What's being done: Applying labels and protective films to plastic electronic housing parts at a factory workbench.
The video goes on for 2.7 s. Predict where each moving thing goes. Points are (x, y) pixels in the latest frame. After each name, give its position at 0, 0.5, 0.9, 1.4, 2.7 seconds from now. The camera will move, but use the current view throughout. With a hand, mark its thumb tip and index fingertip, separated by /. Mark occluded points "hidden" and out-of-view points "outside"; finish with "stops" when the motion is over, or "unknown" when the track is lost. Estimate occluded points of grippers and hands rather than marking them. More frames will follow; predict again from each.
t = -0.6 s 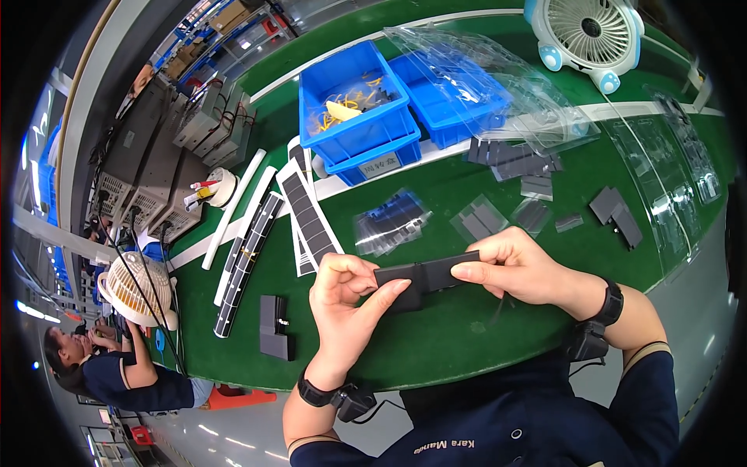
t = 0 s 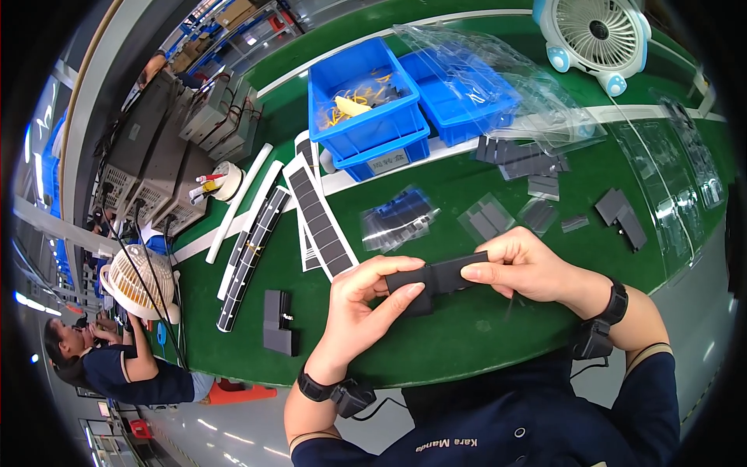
black plastic housing: (437, 278) (439, 265) (437, 257) (265, 319) hidden
white backing strip with black labels: (319, 219) (319, 219) (319, 219) (319, 219) (340, 222)
thin dark tweezers: (510, 304) (514, 298) (505, 284) (496, 285) hidden
left hand: (416, 286)/(414, 261) (404, 281)/(368, 257) (407, 273)/(398, 266) (259, 334)/(241, 324) (329, 230)/(321, 190)
right hand: (464, 271)/(488, 293) (471, 259)/(496, 286) (469, 252)/(479, 266) (466, 268)/(452, 250) (459, 247)/(439, 255)

